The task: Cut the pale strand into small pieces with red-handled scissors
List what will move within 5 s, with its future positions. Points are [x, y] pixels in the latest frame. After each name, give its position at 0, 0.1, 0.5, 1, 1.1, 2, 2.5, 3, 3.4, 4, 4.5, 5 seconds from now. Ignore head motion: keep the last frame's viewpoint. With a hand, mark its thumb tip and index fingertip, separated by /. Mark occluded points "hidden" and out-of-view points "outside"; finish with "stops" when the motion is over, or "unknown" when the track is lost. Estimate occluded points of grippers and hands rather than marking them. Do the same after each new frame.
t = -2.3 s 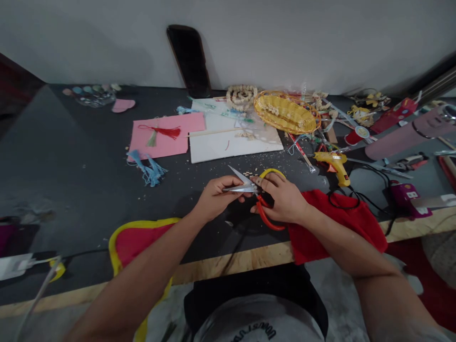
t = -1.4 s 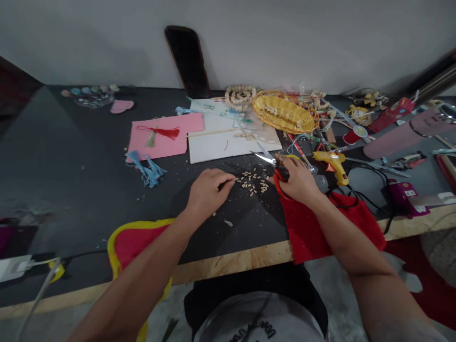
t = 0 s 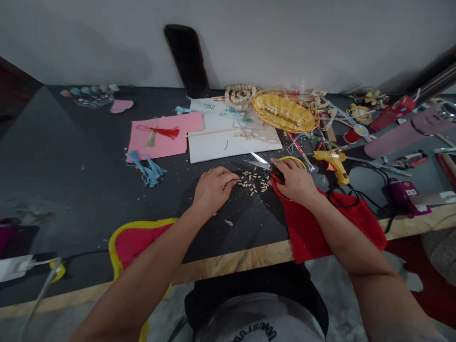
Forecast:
scissors with red and yellow handles: [274, 169] [274, 169] [274, 170] [274, 170] [274, 169] [273, 169] [259, 180] [256, 183] [257, 184] [256, 189] stops
short pale strand: hidden hidden hidden hidden hidden hidden [234, 173] [239, 176] [240, 176] [241, 183] stops
left hand: [235, 180]/[238, 180] [235, 181]/[239, 180] [233, 181]/[238, 180] [233, 182]/[238, 181] [233, 182]/[238, 182] [235, 181]/[237, 182] [235, 173]/[236, 169] [244, 178]/[239, 176] [243, 179]/[239, 178] [241, 185]/[242, 188] [239, 191]/[242, 193] [246, 188]/[243, 192]
right hand: [272, 179]/[272, 160] [272, 179]/[272, 160] [272, 179]/[272, 161] [272, 179]/[271, 161] [272, 179]/[271, 161] [272, 180]/[271, 161] [254, 196]/[256, 169] [250, 199]/[252, 172] [251, 200]/[252, 174] [250, 204]/[249, 178] stops

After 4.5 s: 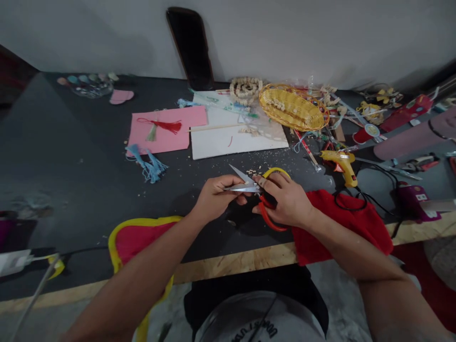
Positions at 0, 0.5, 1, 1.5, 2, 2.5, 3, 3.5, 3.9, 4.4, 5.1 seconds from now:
left hand: [244, 191]/[247, 192] [251, 188]/[248, 192] [249, 193]/[247, 193] [250, 191]/[247, 191] [249, 193]/[247, 192] [250, 191]/[246, 190] [251, 194]/[247, 192] stops

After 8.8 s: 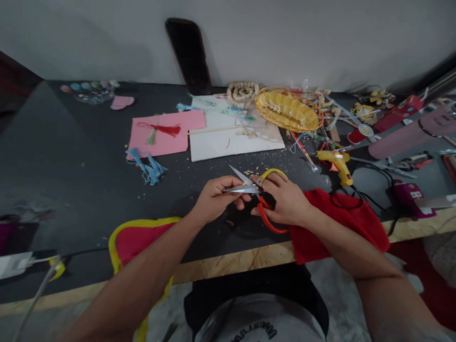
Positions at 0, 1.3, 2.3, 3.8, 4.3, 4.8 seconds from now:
left hand: [249, 192]/[245, 192] [249, 192]/[245, 194] [249, 194]/[245, 197] [252, 199]/[247, 206] [252, 197]/[248, 201] [247, 195]/[246, 201]

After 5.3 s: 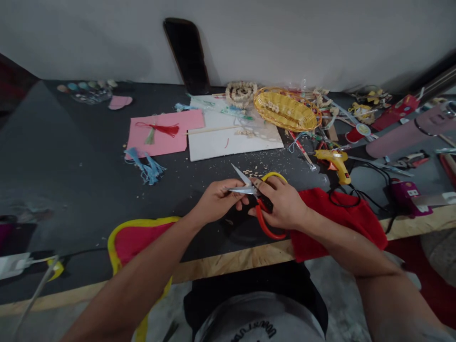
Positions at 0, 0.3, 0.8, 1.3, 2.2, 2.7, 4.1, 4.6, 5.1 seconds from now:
scissors with red and yellow handles: [257, 193] [256, 194] [257, 193] [265, 180] [267, 182] [273, 172] [259, 188] [259, 187] [263, 185]
short pale strand: [246, 186] [246, 188] [247, 184] [223, 166] [243, 181] [229, 170] [240, 187] [235, 188] [243, 182]
left hand: [250, 191]/[246, 198] [250, 191]/[247, 203] [251, 189]/[250, 199] [228, 168]/[231, 172] [241, 182]/[245, 186] [232, 173]/[235, 169] [240, 183]/[238, 182] [233, 188]/[240, 185] [244, 182]/[243, 185]
right hand: [250, 212]/[250, 180] [249, 215]/[247, 185] [250, 216]/[248, 184] [259, 197]/[259, 166] [267, 192]/[263, 169] [264, 187]/[267, 162] [254, 204]/[253, 178] [254, 205]/[254, 177] [256, 198]/[256, 174]

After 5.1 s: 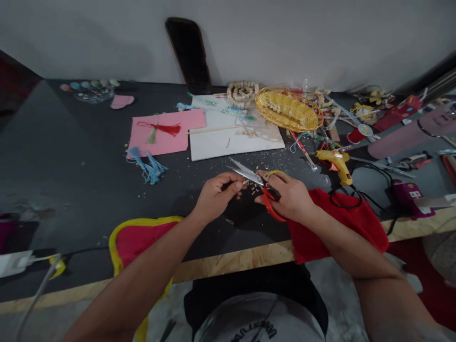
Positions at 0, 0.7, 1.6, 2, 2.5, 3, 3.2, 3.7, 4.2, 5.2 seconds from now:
scissors with red and yellow handles: [264, 185] [282, 161] [288, 164] stops
short pale strand: [244, 182] [228, 166] [225, 161] [209, 163] [160, 159] [200, 157] [225, 158] [239, 168] [236, 166] [249, 176]
red cloth: [336, 225] [336, 225] [336, 225] [336, 225] [336, 225] [330, 239] [328, 240] [330, 230] stops
left hand: [245, 182]/[244, 185] [233, 170]/[231, 169] [224, 165]/[226, 161] [212, 167]/[214, 163] [161, 160]/[164, 156] [202, 160]/[203, 158] [228, 162]/[226, 161] [243, 172]/[243, 166] [239, 168]/[239, 163] [251, 179]/[251, 177]
right hand: [257, 198]/[257, 174] [278, 173]/[283, 150] [290, 175]/[289, 162] [318, 182]/[310, 175] [311, 189]/[308, 178] [308, 189]/[305, 181] [297, 181]/[291, 176] [271, 175]/[269, 176] [271, 182]/[267, 182] [266, 181]/[264, 185]

